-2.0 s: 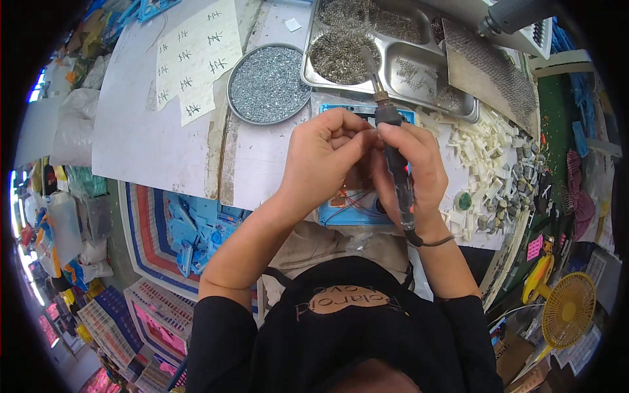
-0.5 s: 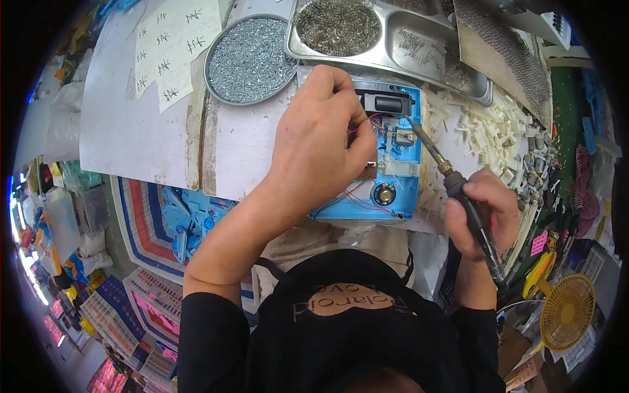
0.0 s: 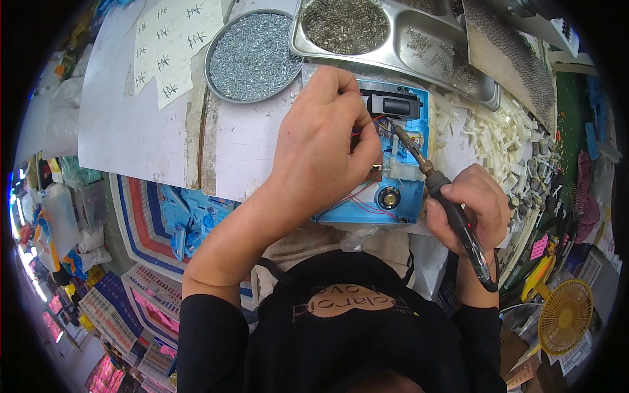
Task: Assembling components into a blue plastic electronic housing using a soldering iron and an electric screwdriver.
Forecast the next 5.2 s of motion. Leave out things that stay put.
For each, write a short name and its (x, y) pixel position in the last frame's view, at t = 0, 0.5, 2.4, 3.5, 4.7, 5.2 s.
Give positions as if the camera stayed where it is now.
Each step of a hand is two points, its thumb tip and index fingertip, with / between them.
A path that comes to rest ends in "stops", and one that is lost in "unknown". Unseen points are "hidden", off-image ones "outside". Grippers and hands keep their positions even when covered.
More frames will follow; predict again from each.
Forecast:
black soldering iron: (443, 193) (442, 189) (444, 183) (488, 200) (461, 230) (455, 225)
left hand: (364, 127)/(357, 124) (365, 127)/(358, 124) (365, 124)/(359, 117) (387, 185)/(401, 172) (378, 183)/(388, 177) (376, 181)/(388, 176)
right hand: (424, 198)/(446, 186) (428, 190)/(438, 185) (431, 185)/(448, 170) (476, 205)/(498, 193) (459, 244)/(462, 224) (449, 236)/(453, 219)

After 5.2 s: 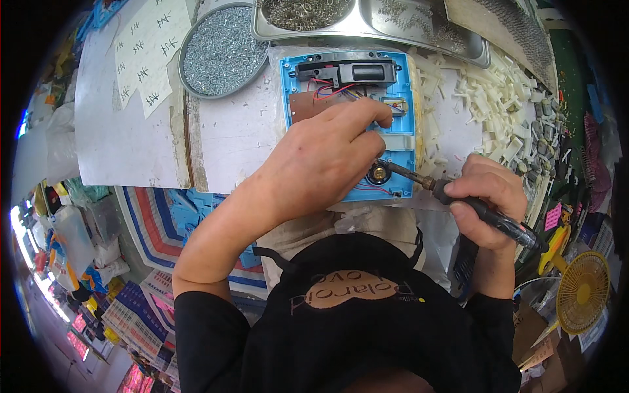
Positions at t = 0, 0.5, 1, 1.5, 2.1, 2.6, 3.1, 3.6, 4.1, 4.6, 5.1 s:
black soldering iron: (455, 196) (470, 199) (462, 199) (461, 198) (460, 199) (454, 196) (486, 203) (590, 243) hidden hidden hidden
left hand: (364, 156)/(375, 149) (363, 158)/(372, 150) (365, 160)/(371, 153) (361, 162)/(368, 156) (359, 163)/(369, 156) (358, 166)/(370, 157) (356, 165)/(369, 156) (336, 163)/(353, 150) (337, 164)/(359, 148) (348, 140)/(365, 129) (361, 122)/(365, 110)
right hand: (450, 209)/(452, 189) (468, 214)/(471, 191) (458, 216)/(462, 192) (458, 215)/(463, 192) (455, 214)/(459, 192) (451, 212)/(454, 188) (485, 221)/(491, 193) (597, 248)/(595, 247) (563, 196)/(560, 177) (400, 107)/(420, 106) (396, 103)/(406, 102)

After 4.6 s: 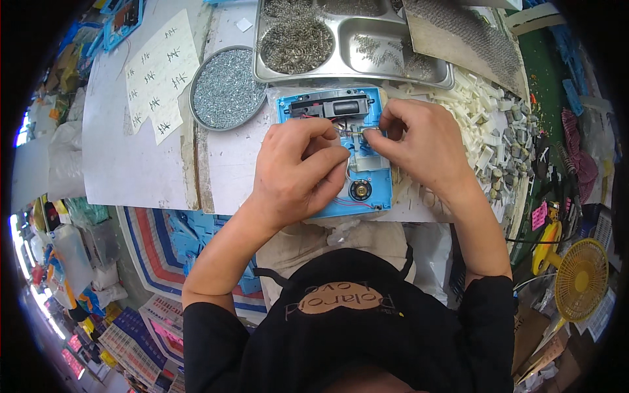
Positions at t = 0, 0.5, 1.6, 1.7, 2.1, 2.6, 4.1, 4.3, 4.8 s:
blue plastic back cover: outside outside outside outside outside outside outside outside (352, 93)
left hand: (332, 164)/(345, 154) (342, 149)/(344, 138) (342, 149)/(355, 132) (345, 147)/(356, 132) (335, 133)/(347, 125) (329, 134)/(340, 103) outside unknown
right hand: (374, 134)/(392, 131) (371, 130)/(380, 129) (371, 133)/(383, 132) (371, 137)/(383, 130) (535, 55)/(541, 58) (527, 49)/(528, 50) (430, 214)/(431, 197) (436, 138)/(464, 68) (450, 151)/(467, 70)

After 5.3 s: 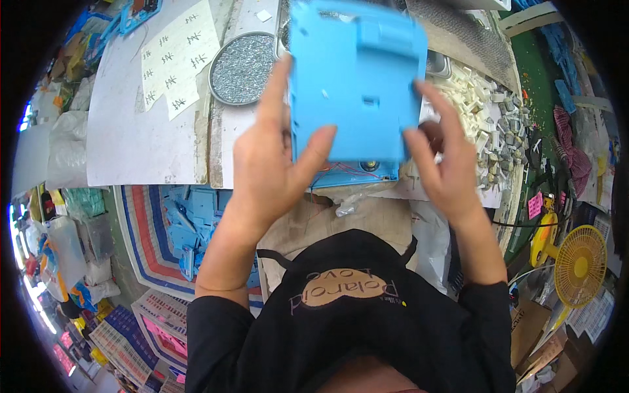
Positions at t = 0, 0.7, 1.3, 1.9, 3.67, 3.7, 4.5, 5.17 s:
blue plastic back cover: (356, 84) (351, 122) (345, 126) (344, 121) stops
left hand: (326, 131)/(282, 66) (333, 154)/(299, 106) (321, 171)/(300, 131) (253, 78)/(245, 79) (286, 116)/(281, 121) (288, 113)/(283, 117) (308, 93)/(291, 94) (381, 160)/(375, 154)
right hand: (407, 133)/(416, 85) (394, 135)/(390, 109) (390, 161)/(376, 115) (278, 65)/(281, 58) (374, 70)/(376, 72) (375, 70)/(376, 71) (412, 107)/(411, 101) (391, 129)/(387, 106)

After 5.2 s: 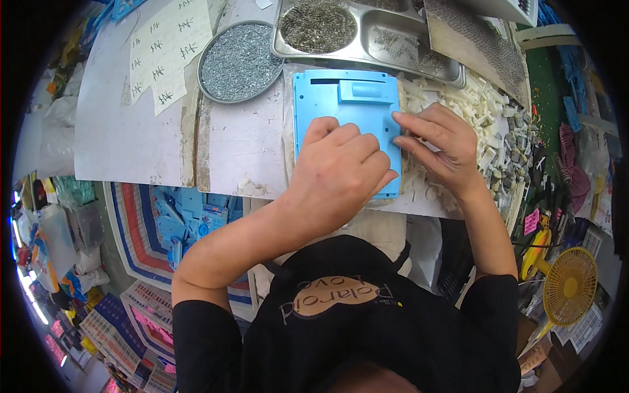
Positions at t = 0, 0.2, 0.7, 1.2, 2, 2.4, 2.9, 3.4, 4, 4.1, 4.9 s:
grey electric screwdriver: hidden hidden hidden (495, 19) (534, 266) (548, 263) (504, 261) (507, 241) (520, 170) (507, 169) (520, 64)
left hand: (383, 175)/(378, 169) (383, 181)/(380, 168) (229, 76)/(222, 75) (221, 65)/(217, 68) (367, 213)/(362, 200) (350, 187)/(340, 185) (346, 172)/(332, 175) (348, 174)/(335, 178) (350, 179)/(330, 185) (349, 181)/(329, 187) (352, 179)/(348, 172)
right hand: (397, 141)/(396, 117) (418, 149)/(420, 123) unknown

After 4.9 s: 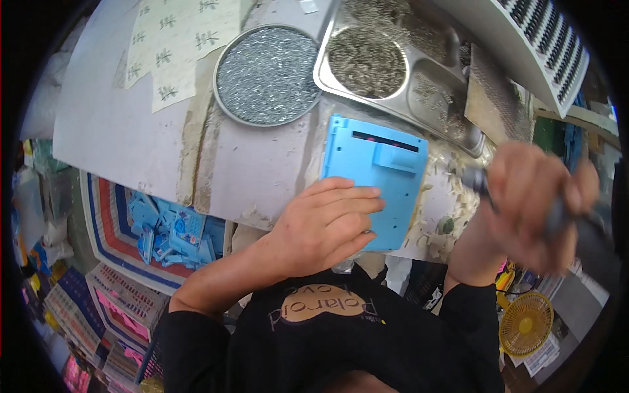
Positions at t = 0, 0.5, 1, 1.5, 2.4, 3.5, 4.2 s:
grey electric screwdriver: (550, 211) (503, 278) (484, 112) (498, 179) (443, 337) (409, 329) (412, 387)
left hand: (364, 231)/(364, 227) (342, 208)/(349, 196) (268, 100)/(261, 94) (298, 149)/(287, 140) (322, 189)/(309, 198) (280, 79)/(272, 73) (319, 232)/(328, 208)
right hand: (538, 243)/(554, 205) (476, 356)/(496, 285) (421, 107)/(426, 80) (400, 147)/(421, 137) (435, 349)/(428, 286) (325, 308)/(351, 262) outside/(415, 375)

